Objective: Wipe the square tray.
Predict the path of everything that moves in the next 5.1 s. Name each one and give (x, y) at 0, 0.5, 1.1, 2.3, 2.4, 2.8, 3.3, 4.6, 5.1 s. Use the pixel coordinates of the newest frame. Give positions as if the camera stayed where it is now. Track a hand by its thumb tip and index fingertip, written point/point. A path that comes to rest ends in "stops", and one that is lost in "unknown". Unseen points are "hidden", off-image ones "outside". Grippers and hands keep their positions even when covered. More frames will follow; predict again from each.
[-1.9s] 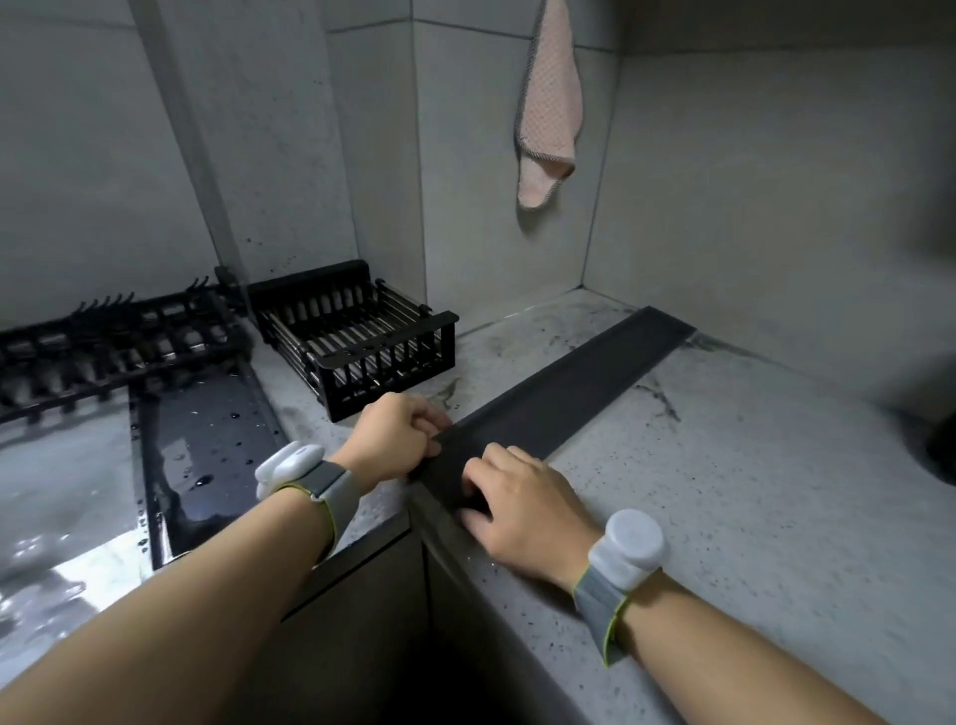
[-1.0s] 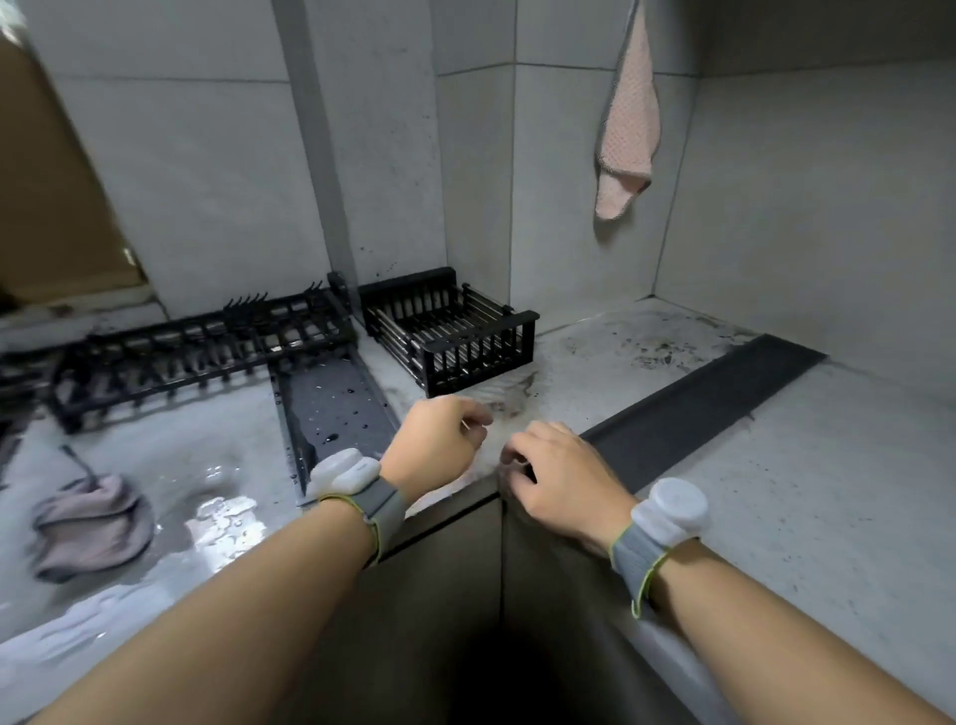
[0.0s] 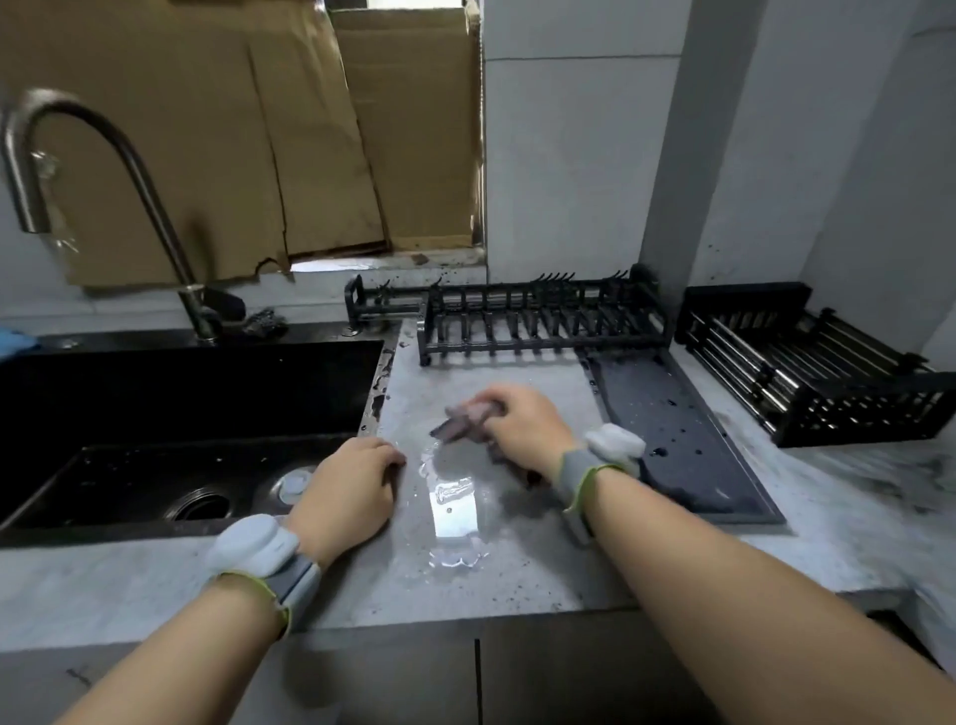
grayish-pink cloth: (471, 423) (412, 395) (445, 400) (490, 494) (417, 505) (135, 595) (119, 495) (250, 350) (272, 366)
left hand: (384, 468)/(408, 455) (370, 478)/(398, 461) (300, 508)/(323, 507) (274, 520)/(312, 495) (236, 527)/(269, 504) (115, 576)/(142, 540) (25, 548)/(75, 509) (247, 344)/(250, 350) (268, 378)/(283, 344)
right hand: (490, 423)/(467, 411) (419, 414)/(409, 413) (466, 380)/(439, 380) (485, 514)/(475, 477) (394, 537)/(395, 488) (139, 546)/(124, 542) (150, 473)/(108, 480) (266, 288)/(258, 285) (279, 367)/(271, 334)

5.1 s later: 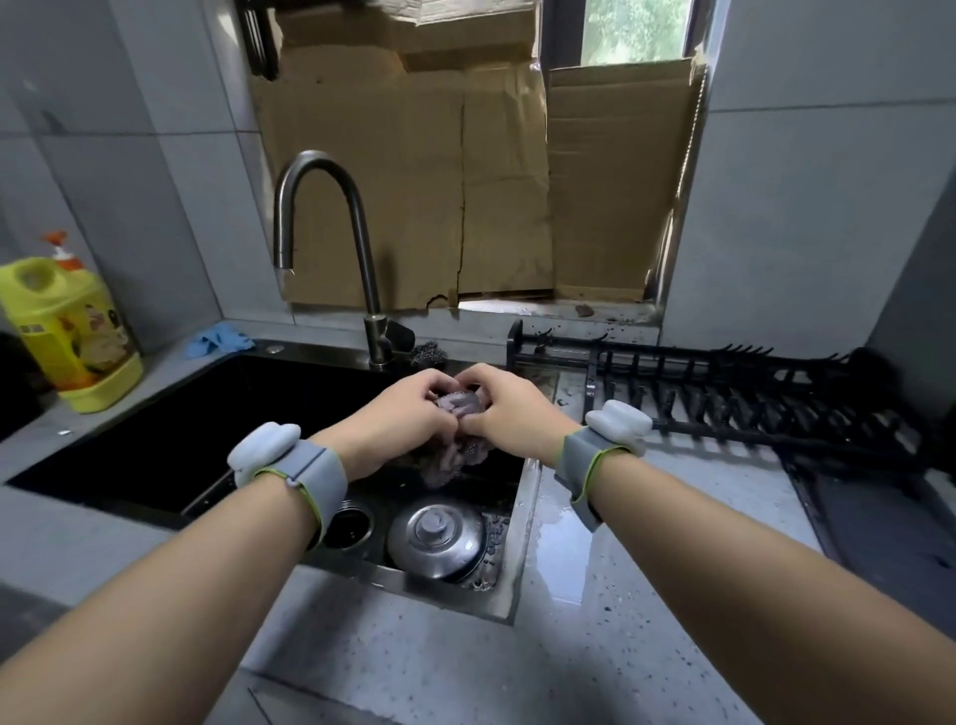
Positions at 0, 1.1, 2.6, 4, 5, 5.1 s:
grayish-pink cloth: (457, 426) (456, 419) (438, 451) (455, 443) (486, 423) (480, 424)
left hand: (453, 439)/(465, 401) (448, 445)/(449, 427) (416, 448)/(437, 472) (429, 434)/(455, 461) (465, 407)/(450, 432) (459, 406)/(454, 439)
right hand: (458, 423)/(453, 385) (462, 434)/(450, 391) (452, 436)/(473, 429) (474, 423)/(492, 416) (477, 411)/(474, 395) (485, 415)/(487, 393)

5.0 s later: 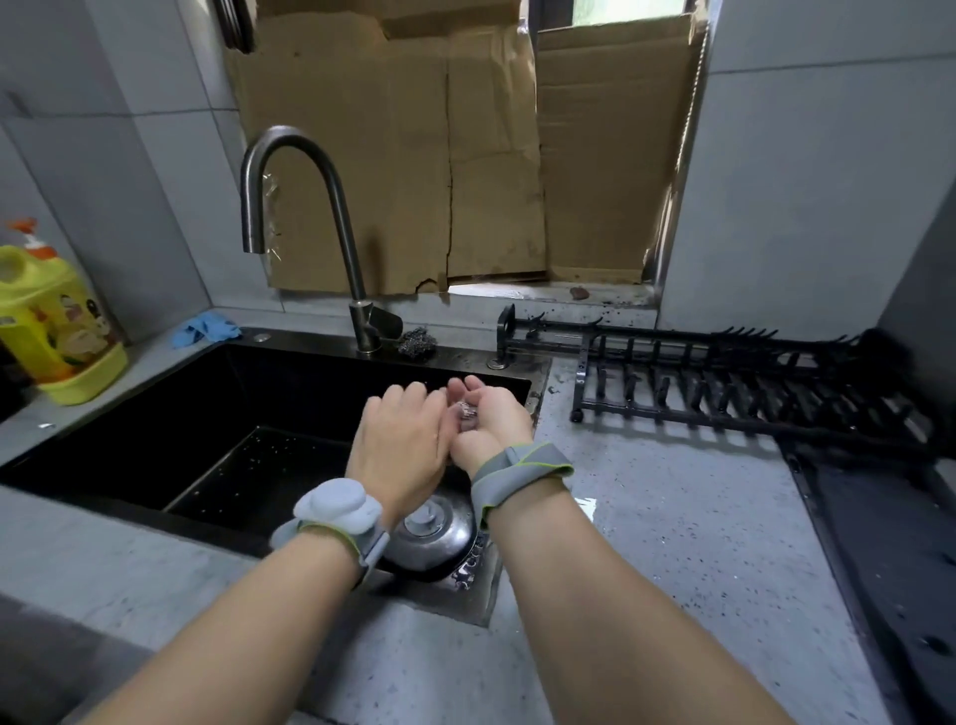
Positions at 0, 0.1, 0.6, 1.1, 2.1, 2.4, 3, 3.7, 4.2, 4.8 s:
wide dark gray rectangular tray: (892, 561) (892, 561) (892, 561) (892, 561) (892, 561) outside (774, 603) (678, 552) (620, 472) (568, 439)
grayish-pink cloth: (466, 414) (459, 416) (433, 442) (415, 432) outside outside outside (714, 526) (661, 410) (613, 378)
left hand: (441, 398)/(427, 424) (435, 397)/(431, 432) (407, 426)/(429, 455) (427, 427)/(402, 440) (770, 541)/(767, 562) (873, 577)/(829, 576) (686, 525)/(677, 512) (677, 629)/(633, 583) (547, 455)/(560, 443) (508, 382)/(513, 383)
right hand: (457, 401)/(454, 384) (466, 406)/(467, 382) (455, 418)/(471, 409) (437, 401)/(445, 387) (951, 486)/(954, 501) outside outside (723, 577)/(707, 559) (677, 443)/(662, 430) (615, 383)/(600, 387)

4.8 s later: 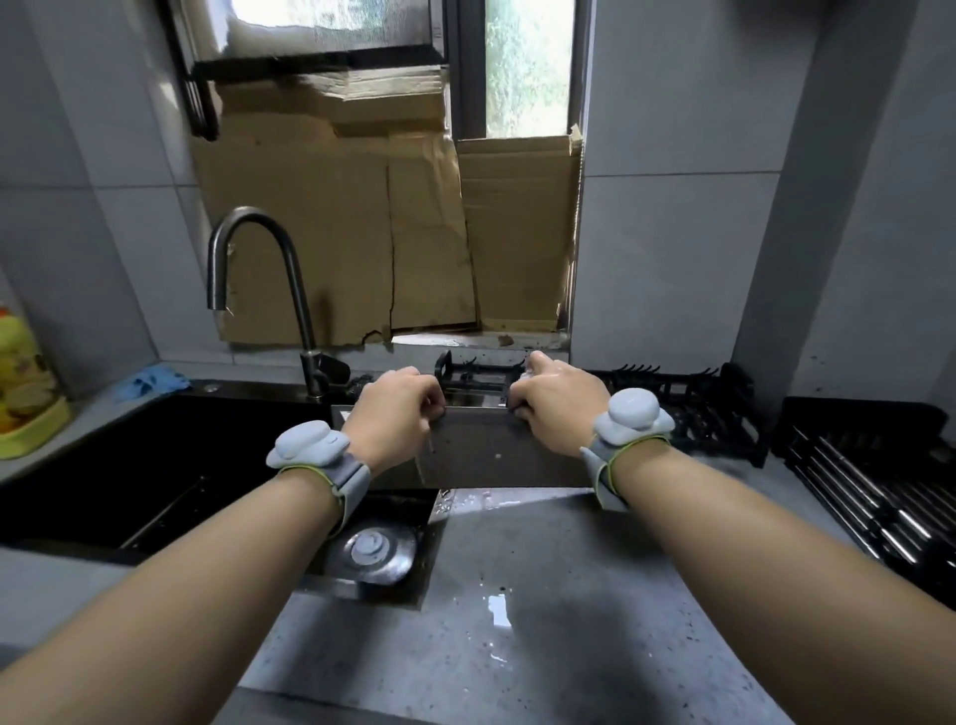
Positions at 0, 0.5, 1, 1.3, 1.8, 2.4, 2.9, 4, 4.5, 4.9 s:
wide dark gray rectangular tray: (478, 445) (582, 511) (589, 539) (612, 533) (617, 538) (564, 513) (562, 518) (636, 564) (638, 567) (644, 565)
grayish-pink cloth: (515, 401) (641, 500) (644, 526) (496, 579) (521, 610) (537, 592) (552, 572) (480, 609) (470, 599) (484, 563)
left hand: (434, 407)/(438, 408) (544, 545)/(546, 542) (533, 591)/(513, 570) (487, 641)/(465, 600) (420, 611)/(453, 603) (458, 603)/(465, 602) (467, 597)/(470, 599) (462, 616)/(456, 612) (464, 629)/(442, 611) (466, 628)/(444, 609)
right hand: (516, 404)/(507, 408) (636, 532)/(624, 526) (643, 534)/(641, 514) (489, 584)/(484, 555) (514, 600)/(501, 592) (526, 587)/(522, 577) (554, 562)/(546, 562) (474, 597)/(467, 593) (465, 597)/(461, 591) (483, 547)/(476, 545)

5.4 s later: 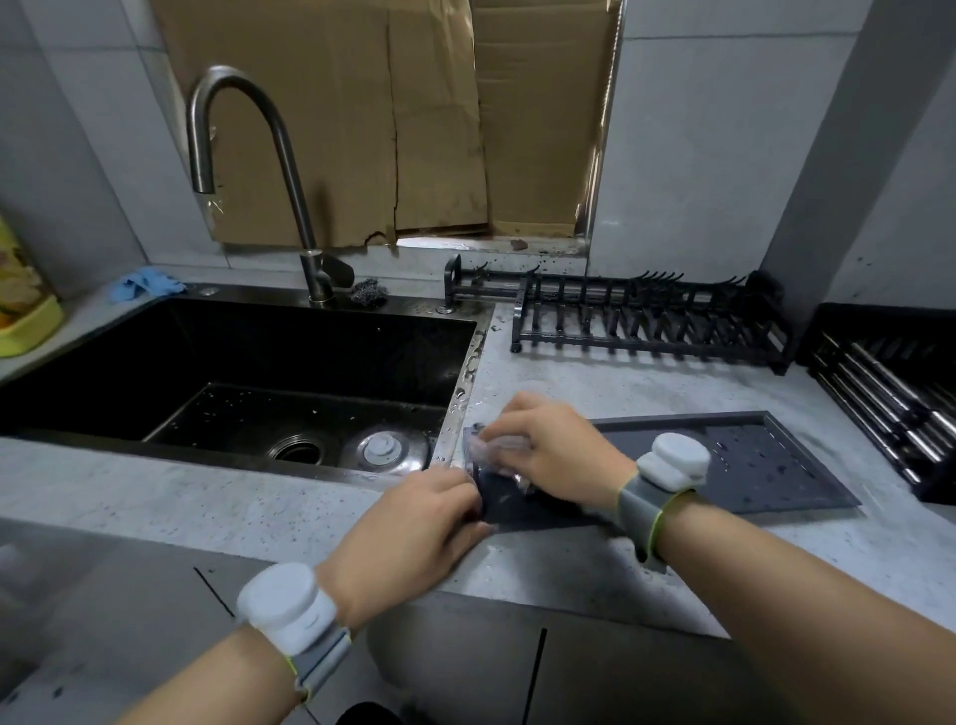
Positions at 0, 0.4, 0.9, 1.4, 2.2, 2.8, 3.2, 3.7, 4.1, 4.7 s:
wide dark gray rectangular tray: (657, 469) (663, 467) (666, 469) (667, 472) (678, 487) (666, 488) (670, 488) (670, 488) (660, 470) (661, 476)
grayish-pink cloth: (496, 450) (466, 433) (492, 424) (525, 437) (483, 430) (543, 439) (530, 460) (488, 454) (494, 458) (503, 495)
right hand: (488, 448)/(482, 447) (472, 425)/(471, 432) (505, 409)/(509, 414) (537, 429)/(522, 428) (505, 435)/(483, 429) (546, 413)/(527, 391) (511, 486)/(504, 453) (502, 475)/(472, 454) (503, 460)/(492, 459) (537, 493)/(501, 491)

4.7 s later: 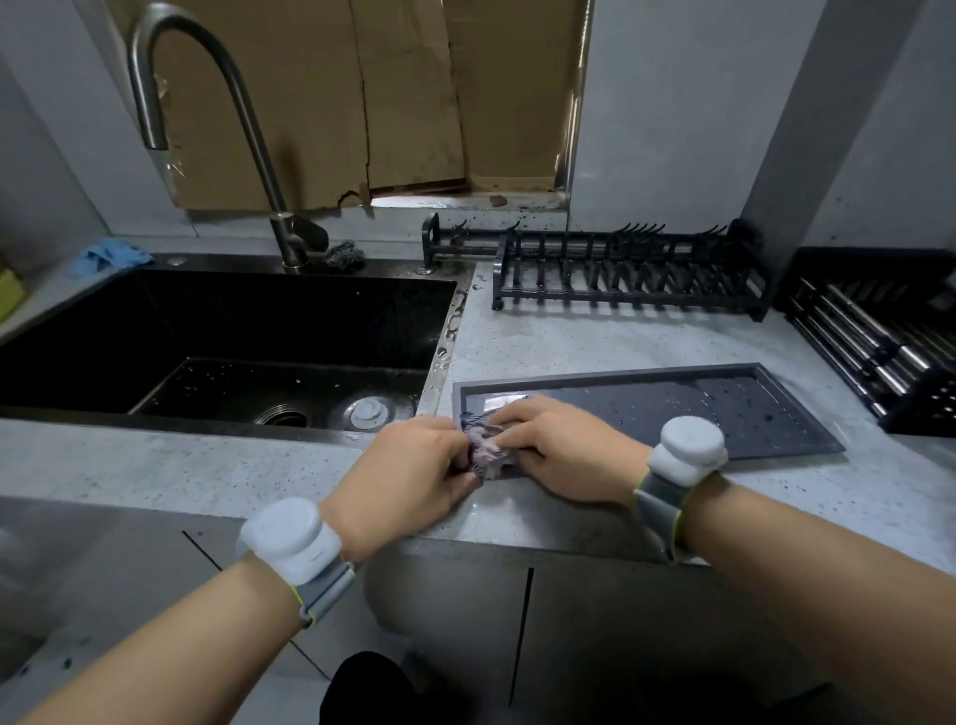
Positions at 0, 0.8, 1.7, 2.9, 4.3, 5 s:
grayish-pink cloth: (487, 447) (461, 411) (520, 420) (601, 396) (619, 390) (627, 400)
left hand: (479, 478)/(455, 473) (472, 491)/(453, 480) (489, 427)/(481, 434) (487, 444)/(481, 450) (479, 453)/(480, 454) (517, 423)/(511, 432)
right hand: (520, 443)/(485, 443) (484, 416)/(461, 409) (540, 412)/(520, 393) (608, 391)/(604, 402) (631, 385)/(605, 382) (611, 370)/(591, 356)

